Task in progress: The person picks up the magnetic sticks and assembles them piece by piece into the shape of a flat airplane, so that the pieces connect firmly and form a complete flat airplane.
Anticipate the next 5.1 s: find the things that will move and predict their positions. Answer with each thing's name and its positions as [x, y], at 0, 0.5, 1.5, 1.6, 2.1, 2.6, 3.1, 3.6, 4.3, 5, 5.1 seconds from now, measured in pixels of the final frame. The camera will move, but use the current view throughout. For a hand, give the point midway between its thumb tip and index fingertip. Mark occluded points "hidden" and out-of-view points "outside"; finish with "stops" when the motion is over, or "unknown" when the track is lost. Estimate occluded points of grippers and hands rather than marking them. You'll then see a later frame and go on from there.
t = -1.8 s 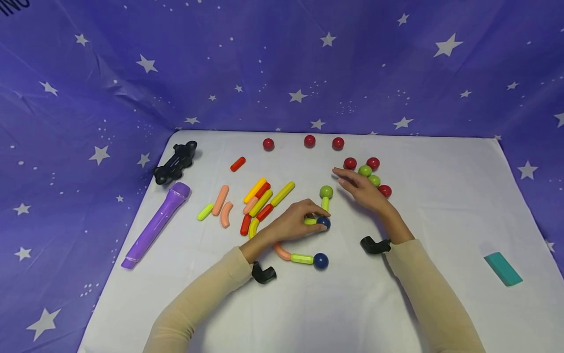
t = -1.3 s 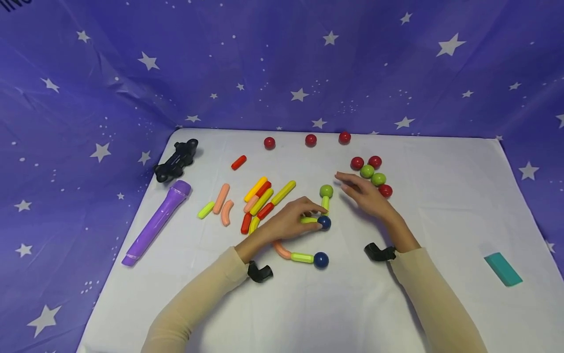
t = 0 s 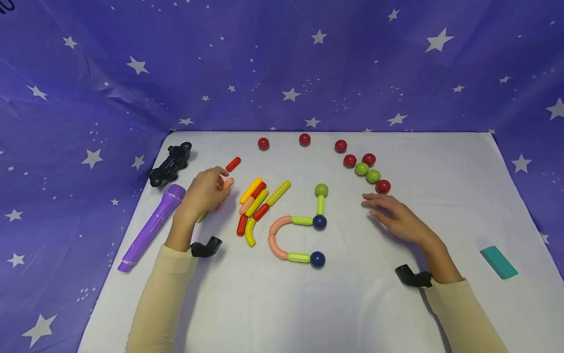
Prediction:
pink curved magnetic stick: [227, 184] [301, 160] [328, 174] stops
red magnetic ball: [383, 186] [383, 186] [383, 186] [381, 188] [384, 188] [349, 179] [344, 168] stops
left hand: [230, 183] [304, 160] [328, 172] [328, 173] [326, 174] [327, 174] [327, 175] [325, 174] [317, 168] [279, 194] [278, 193]
right hand: [367, 211] [367, 213] [377, 198] [381, 193] [381, 187] [349, 177] [344, 166] [342, 167] [343, 168] [350, 178] [351, 179]

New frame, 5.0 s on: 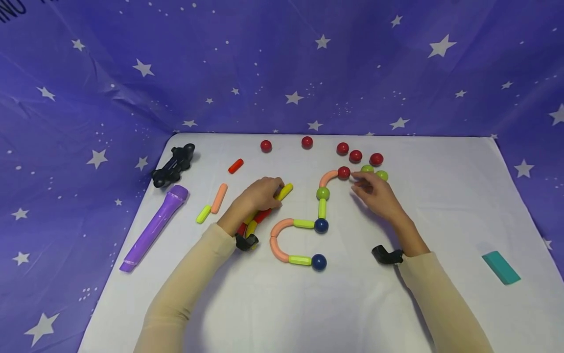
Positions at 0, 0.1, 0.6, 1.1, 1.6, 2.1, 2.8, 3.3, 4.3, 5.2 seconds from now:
long yellow magnetic stick: [284, 192] [283, 190] [281, 183] [308, 175] [309, 182] [340, 187] [346, 191] [345, 192] stops
left hand: [281, 196] [280, 195] [279, 187] [307, 178] [310, 182] [340, 189] [351, 192] [353, 193] [304, 224] [304, 225]
right hand: [352, 181] [353, 182] [356, 183] [356, 183] [358, 184] [362, 185] [361, 185] [361, 186] [344, 175] [340, 180]

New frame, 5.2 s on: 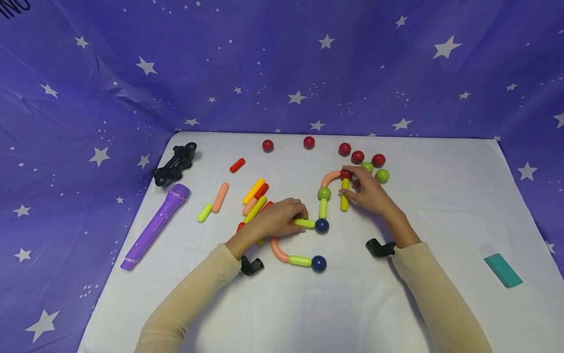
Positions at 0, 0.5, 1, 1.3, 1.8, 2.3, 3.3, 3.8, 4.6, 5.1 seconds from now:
green magnetic ball: [382, 176] [382, 176] [382, 176] [382, 176] [380, 174] [367, 200] [347, 221] stops
short pink magnetic stick: [249, 206] [249, 206] [249, 206] [249, 206] [249, 206] [249, 206] [249, 206] [249, 206] [249, 205] [270, 201]
left hand: [306, 225] [326, 225] [323, 221] [323, 220] [323, 220] [322, 219] [322, 220] [323, 220] [256, 200] [251, 205]
right hand: [342, 180] [342, 180] [343, 182] [344, 184] [371, 171] [365, 199] [341, 225] [341, 224] [348, 222] [350, 221]

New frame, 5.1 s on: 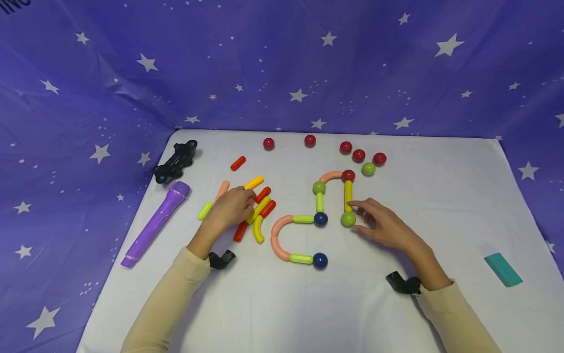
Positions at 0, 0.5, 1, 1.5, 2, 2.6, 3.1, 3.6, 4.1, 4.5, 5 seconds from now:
short pink magnetic stick: [270, 199] [294, 195] [337, 211] [335, 217] [335, 219] [333, 219] [332, 215] [330, 210] stops
hook-shaped magnetic stick and ball assembly: [303, 219] [303, 219] [303, 219] [303, 219] [303, 219] [303, 219] [297, 214] [296, 209] [296, 209] [301, 208] [302, 207]
left hand: [251, 203] [298, 195] [341, 214] [338, 221] [336, 224] [294, 215] [287, 215] [288, 212] [292, 209] [320, 211] [319, 210]
right hand: [350, 220] [348, 220] [349, 220] [350, 220] [350, 220] [348, 220] [345, 215] [342, 209] stops

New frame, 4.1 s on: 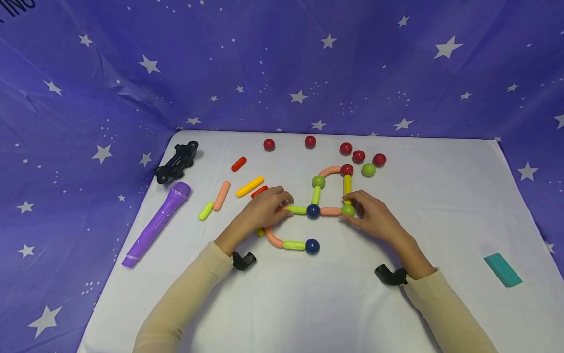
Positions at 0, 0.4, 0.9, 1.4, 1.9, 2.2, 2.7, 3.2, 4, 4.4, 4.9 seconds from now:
yellow curved magnetic stick: [260, 232] [260, 232] [260, 232] [260, 232] [260, 232] [260, 232] [260, 232] [254, 223] [254, 225] [253, 225] [234, 211]
left hand: [293, 209] [320, 212] [319, 210] [311, 197] [254, 185] [252, 189] [258, 209] [260, 207] [261, 208] [259, 205] [243, 197]

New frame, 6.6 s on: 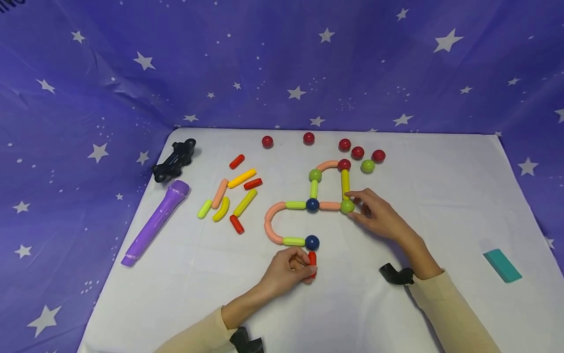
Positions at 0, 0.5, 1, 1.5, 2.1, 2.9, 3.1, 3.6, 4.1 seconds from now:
green magnetic ball: [368, 167] [368, 167] [366, 167] [364, 193] [326, 273] [312, 279] stops
left hand: [312, 269] [313, 266] [313, 266] [312, 263] [311, 262] [309, 261] [309, 262] [252, 210] [223, 204]
right hand: [348, 206] [348, 204] [362, 173] [359, 195] [323, 274] [311, 275] stops

